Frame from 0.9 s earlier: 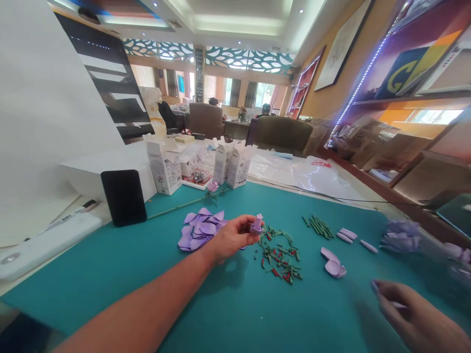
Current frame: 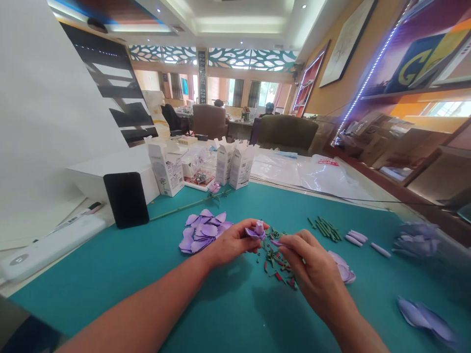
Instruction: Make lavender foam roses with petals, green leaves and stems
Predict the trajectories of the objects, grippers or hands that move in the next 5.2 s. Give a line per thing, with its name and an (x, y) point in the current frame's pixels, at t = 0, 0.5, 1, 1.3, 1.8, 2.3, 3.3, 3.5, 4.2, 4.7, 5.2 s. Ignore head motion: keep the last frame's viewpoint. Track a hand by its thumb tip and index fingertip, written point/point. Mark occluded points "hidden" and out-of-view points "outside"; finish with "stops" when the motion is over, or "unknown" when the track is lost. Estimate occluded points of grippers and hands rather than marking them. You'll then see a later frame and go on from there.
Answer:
lavender rose bud: (258, 230) (260, 236) (262, 240) (264, 241) (265, 243) (266, 244) (267, 237) (267, 238) (273, 243) (275, 254) (272, 252)
small lavender petal: (277, 242) (273, 245) (273, 246) (272, 248) (271, 250) (271, 251) (273, 244) (273, 246) hidden hidden hidden
left hand: (266, 241)/(268, 230) (272, 250)/(271, 239) (272, 251)/(273, 243) (272, 251)/(274, 243) (275, 250)/(276, 246) (275, 251)/(276, 248) (271, 251)/(272, 245) (268, 250)/(270, 243) (274, 258)/(273, 255) (276, 268)/(275, 268) (278, 272)/(278, 257)
right hand: (283, 247)/(278, 250) (284, 253)/(276, 250) (284, 254)/(276, 253) (283, 254)/(275, 252) (283, 255)/(274, 252) (281, 256)/(274, 252) (288, 251)/(281, 240) (281, 252)/(275, 238) (268, 267)/(273, 229) (272, 263)/(270, 237) (270, 261)/(268, 238)

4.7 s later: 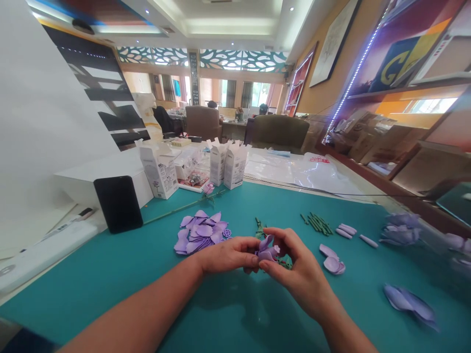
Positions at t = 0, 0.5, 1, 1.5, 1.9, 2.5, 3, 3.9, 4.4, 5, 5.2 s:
lavender rose bud: (267, 250) (264, 248) (268, 248) (261, 239) (261, 240) (261, 241) (259, 237) (259, 234) (259, 235) (261, 240) (261, 241)
small lavender petal: hidden hidden hidden hidden hidden (396, 285) (305, 222) (265, 247) stops
left hand: (267, 263)/(268, 264) (269, 267)/(270, 253) (271, 264)/(272, 254) (268, 254)/(271, 249) (267, 255)/(267, 251) (266, 257)/(271, 249) (262, 257)/(267, 246) (261, 249)/(261, 246) (262, 250)/(262, 247) (263, 253)/(267, 248) (263, 254)/(267, 248)
right hand: (265, 259)/(262, 234) (263, 257)/(261, 235) (265, 254)/(266, 231) (403, 286)/(389, 276) (412, 306)/(389, 292) (414, 296)/(405, 289) (315, 233)/(308, 231) (272, 253)/(268, 254) stops

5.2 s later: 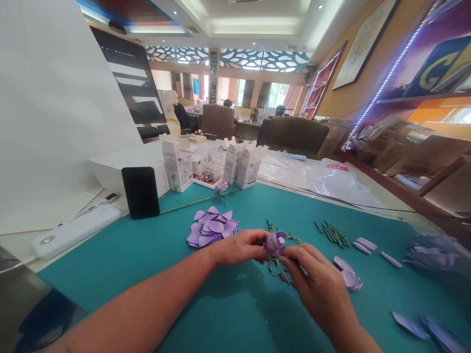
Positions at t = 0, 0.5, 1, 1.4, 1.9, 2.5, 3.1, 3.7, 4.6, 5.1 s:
lavender rose bud: (275, 242) (275, 243) (277, 239) (279, 246) (279, 248) (279, 249) (277, 253) (277, 250) (261, 217) (259, 215)
left hand: (278, 256)/(281, 251) (280, 255)/(279, 252) (280, 256)/(280, 251) (279, 258)/(283, 255) (279, 258)/(284, 255) (281, 258)/(285, 252) (279, 257)/(285, 251) (278, 255)/(283, 248) (263, 229)/(265, 226) (260, 227)/(263, 223)
right hand: (285, 257)/(280, 259) (285, 256)/(279, 259) (284, 255)/(289, 233) (280, 259)/(282, 234) (280, 257)/(280, 239) (279, 257)/(280, 239) (288, 250)/(279, 247) (294, 246)/(286, 240) (299, 241)/(293, 237) (296, 244)/(288, 239)

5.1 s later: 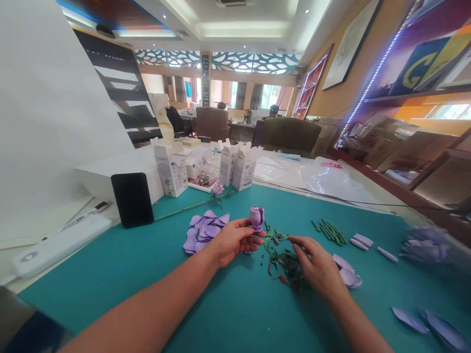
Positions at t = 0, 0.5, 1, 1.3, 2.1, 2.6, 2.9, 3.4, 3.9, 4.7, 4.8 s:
pile of small green and red pieces: (283, 258) (283, 258) (287, 258) (284, 259) (281, 263) (282, 270) (289, 252) (282, 265) (284, 259) (279, 256) (283, 260)
left hand: (258, 230)/(260, 226) (258, 229)/(260, 225) (253, 224)/(256, 220) (251, 221)/(253, 215) (252, 225)/(253, 220) (256, 229)/(256, 224) (257, 229)/(256, 224) (255, 228)/(255, 222) (256, 229)/(256, 222) stops
right hand: (295, 245)/(287, 240) (295, 244)/(286, 239) (306, 240)/(298, 235) (294, 242)/(287, 236) (265, 224)/(258, 224) (262, 244)/(259, 238) (257, 261)/(256, 255) (268, 232)/(264, 228) (294, 244)/(289, 232) (285, 259)/(282, 236) (290, 246)/(286, 229)

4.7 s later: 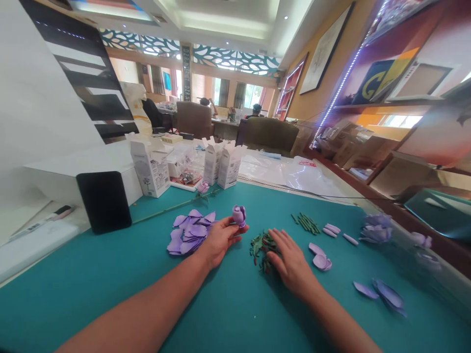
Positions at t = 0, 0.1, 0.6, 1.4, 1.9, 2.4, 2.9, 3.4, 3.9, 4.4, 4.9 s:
lavender rose bud: (239, 216) (241, 217) (251, 226) (202, 179) (197, 187) (199, 190) (217, 199) (225, 205) stops
large lavender petal: hidden hidden hidden hidden hidden (212, 218) (238, 216) (245, 215) (239, 215) (234, 217) (234, 218)
pile of small green and red pieces: (263, 250) (267, 254) (252, 261) stops
left hand: (243, 226)/(243, 221) (244, 226)/(244, 222) (257, 231)/(257, 225) (205, 189)/(206, 183) (201, 195)/(201, 192) (202, 197)/(203, 194) (220, 208)/(221, 204) (228, 213)/(228, 210) (229, 213)/(230, 210) stops
right hand: (268, 253)/(266, 232) (273, 240)/(269, 224) (262, 243)/(264, 222) (236, 237)/(229, 235) (221, 222)/(214, 221) (217, 216)/(216, 219) (240, 214)/(239, 213) (245, 219)/(246, 221) (243, 220)/(239, 219) stops

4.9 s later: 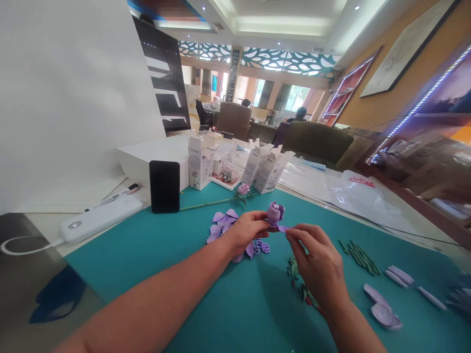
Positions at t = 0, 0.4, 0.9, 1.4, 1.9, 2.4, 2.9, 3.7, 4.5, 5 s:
lavender rose bud: (274, 214) (275, 214) (275, 214) (276, 214) (277, 215) (277, 216) (276, 217) (276, 215) (258, 200) (260, 202)
large lavender petal: (282, 228) (281, 229) (281, 228) (283, 229) (282, 230) (282, 229) (281, 231) (284, 228) (271, 210) (272, 213)
left hand: (278, 224)/(278, 220) (277, 223)/(279, 220) (278, 223)/(279, 220) (279, 223)/(280, 220) (281, 224)/(281, 221) (281, 223)/(281, 220) (282, 226)/(282, 222) (281, 223)/(278, 219) (262, 206)/(261, 204) (263, 207)/(263, 205)
right hand: (291, 235)/(284, 233) (290, 235)/(284, 233) (291, 236)/(283, 233) (291, 236)/(284, 234) (290, 236)/(283, 234) (288, 235)/(282, 234) (287, 236)/(283, 234) (296, 234)/(286, 230) (249, 252)/(247, 249) (269, 240)/(272, 244)

